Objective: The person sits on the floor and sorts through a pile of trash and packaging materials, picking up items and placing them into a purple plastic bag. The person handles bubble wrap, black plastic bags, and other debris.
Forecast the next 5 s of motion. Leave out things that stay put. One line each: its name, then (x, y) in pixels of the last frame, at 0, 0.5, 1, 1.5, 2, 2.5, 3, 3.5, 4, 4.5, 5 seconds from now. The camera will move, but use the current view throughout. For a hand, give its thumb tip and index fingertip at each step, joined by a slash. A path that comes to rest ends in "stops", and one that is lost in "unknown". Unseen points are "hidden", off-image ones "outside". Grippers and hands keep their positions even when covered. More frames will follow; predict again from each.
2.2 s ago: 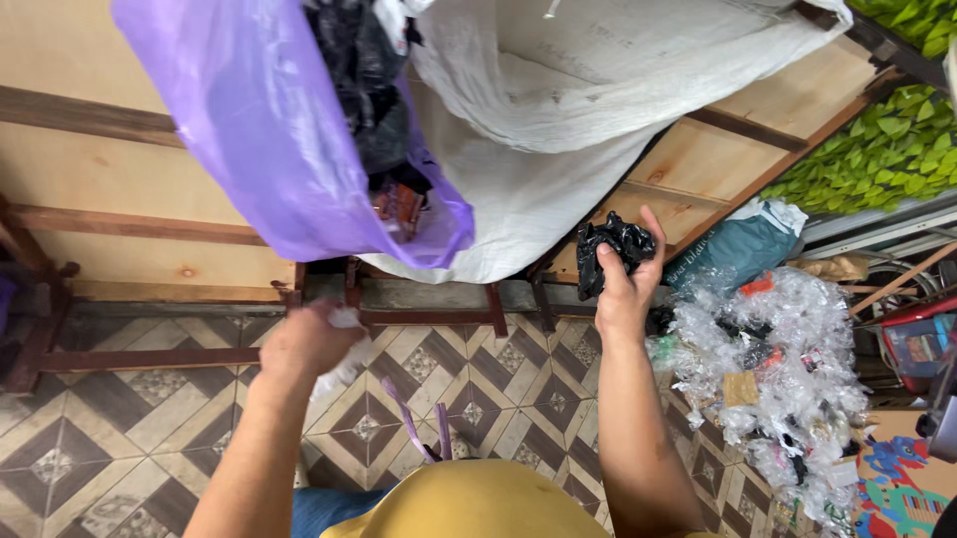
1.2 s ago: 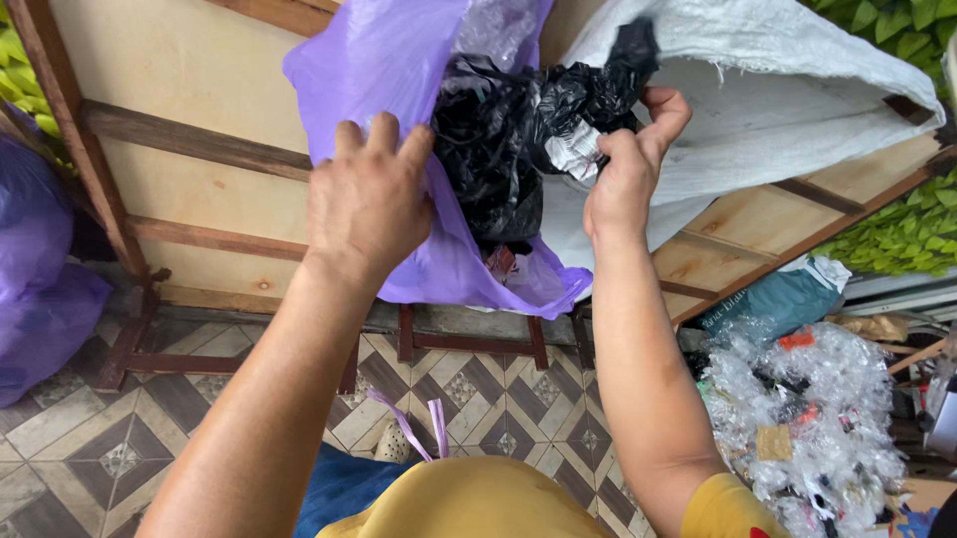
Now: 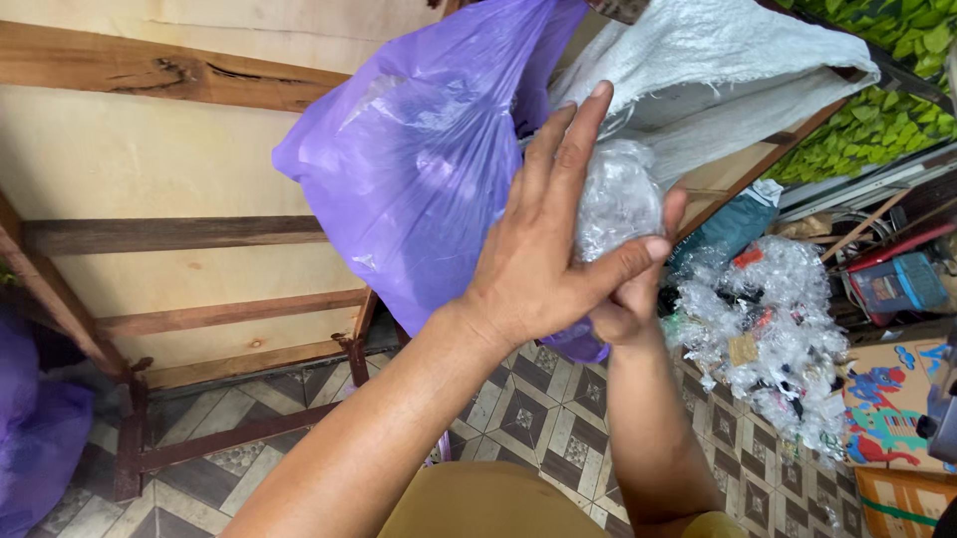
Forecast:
purple plastic bag: (426, 172) (439, 145) (468, 146) (475, 146) (464, 154) (437, 169) (428, 280) hidden hidden hidden hidden
wad of bubble wrap: (616, 202) (565, 55) hidden hidden hidden hidden hidden hidden hidden hidden hidden
left hand: (654, 243)/(596, 85) (499, 171)/(483, 177) (505, 160)/(490, 166) (517, 168)/(503, 171) (530, 183)/(512, 187) (600, 333)/(612, 304) (576, 397)/(584, 364) (627, 419)/(628, 405) (673, 377)/(677, 364) (718, 344)/(723, 334) (770, 346)/(775, 337)
right hand: (590, 275)/(660, 192) (561, 105)/(635, 54) (531, 81)/(540, 61) (491, 132)/(486, 105) (596, 126)/(585, 98) (616, 321)/(611, 296) (636, 446)/(659, 425) (695, 503)/(719, 493) (740, 477)/(755, 469) (775, 438)/(798, 432) (811, 432)/(823, 424)

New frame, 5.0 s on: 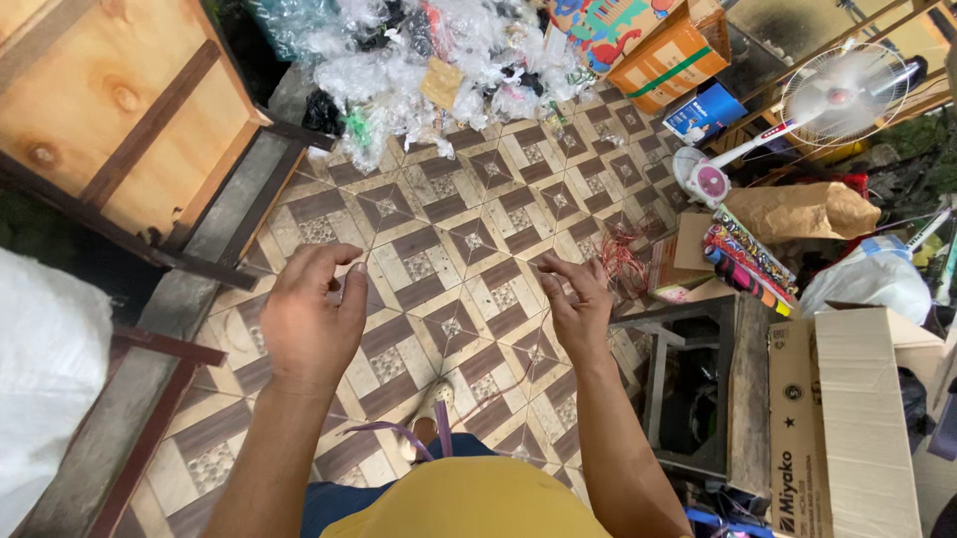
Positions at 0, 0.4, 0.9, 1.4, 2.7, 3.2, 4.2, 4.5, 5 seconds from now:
left hand: (363, 269)/(357, 249) (487, 173)/(475, 137) (542, 86)/(538, 69) (566, 13)/outside outside outside outside (546, 6)/(545, 3) (520, 30)/(518, 27)
right hand: (542, 275)/(549, 251) (636, 189)/(653, 164) (663, 124)/(672, 106) (670, 74)/(677, 56) outside outside (585, 11)/(580, 5) (551, 76)/(542, 66) (533, 78)/(520, 70)

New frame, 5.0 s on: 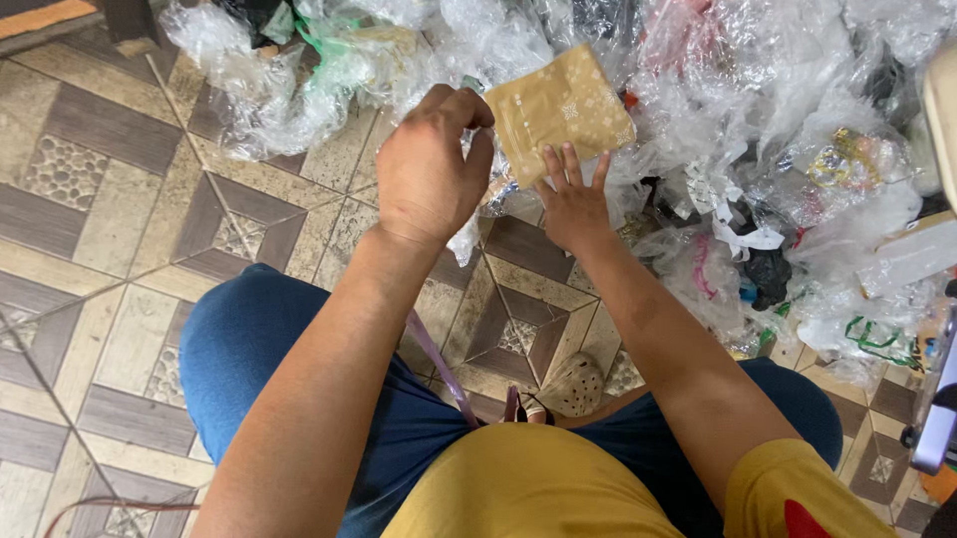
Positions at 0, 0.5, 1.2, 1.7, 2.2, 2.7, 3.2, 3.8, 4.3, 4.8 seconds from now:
tan and white paper envelope: (558, 114) (597, 63) (435, 103) (472, 112) (497, 120) (613, 156) (640, 208) (673, 288) (739, 128) (863, 134)
crumpled clear plastic wrap: hidden hidden (471, 241) (505, 222) (514, 192) (694, 166) (905, 121) (821, 161) (877, 141) (862, 231)
left hand: (484, 134)/(485, 124) (479, 54)/(445, 51) (396, 62)/(391, 4) (441, 51)/(441, 4) (523, 136)/(490, 110) (653, 170)/(640, 142) (760, 148)/(729, 90) (879, 165)/(813, 111) outside outside
right hand: (550, 208)/(540, 178) (665, 50)/(670, 3) (486, 273)/(473, 223) (510, 248)/(507, 194) (513, 218)/(519, 177) (627, 168)/(722, 95) (926, 116)/(904, 93) (905, 213)/(828, 133) (937, 128)/(889, 111) (928, 133)/(936, 98)

